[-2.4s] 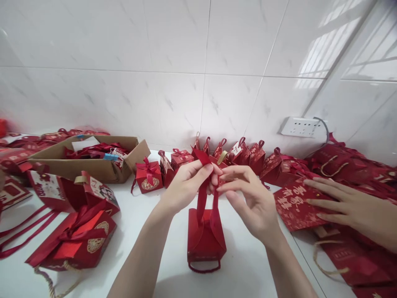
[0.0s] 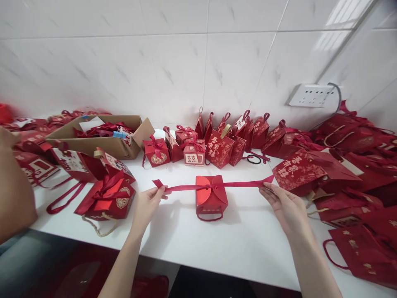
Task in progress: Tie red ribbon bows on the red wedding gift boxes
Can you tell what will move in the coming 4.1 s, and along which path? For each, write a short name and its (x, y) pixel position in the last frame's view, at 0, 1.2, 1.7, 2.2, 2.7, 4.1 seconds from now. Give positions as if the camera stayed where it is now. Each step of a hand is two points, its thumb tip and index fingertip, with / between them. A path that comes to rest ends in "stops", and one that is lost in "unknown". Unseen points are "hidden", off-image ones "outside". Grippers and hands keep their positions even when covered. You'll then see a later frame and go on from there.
small red gift box with cord handle: (211, 196) (212, 202) (213, 208) (214, 209) stops
red satin ribbon: (212, 186) (214, 193) (214, 200) (213, 202) (213, 202) (216, 196)
left hand: (166, 185)/(168, 191) (202, 181)/(199, 189) (194, 193)/(189, 203) (189, 196)/(182, 205) (193, 204)/(190, 205) (217, 186)/(221, 193)
right hand: (271, 184)/(266, 185) (224, 193)/(231, 202) (227, 196)/(237, 207) (232, 205)/(239, 212) (230, 204)/(228, 211) (219, 198)/(211, 200)

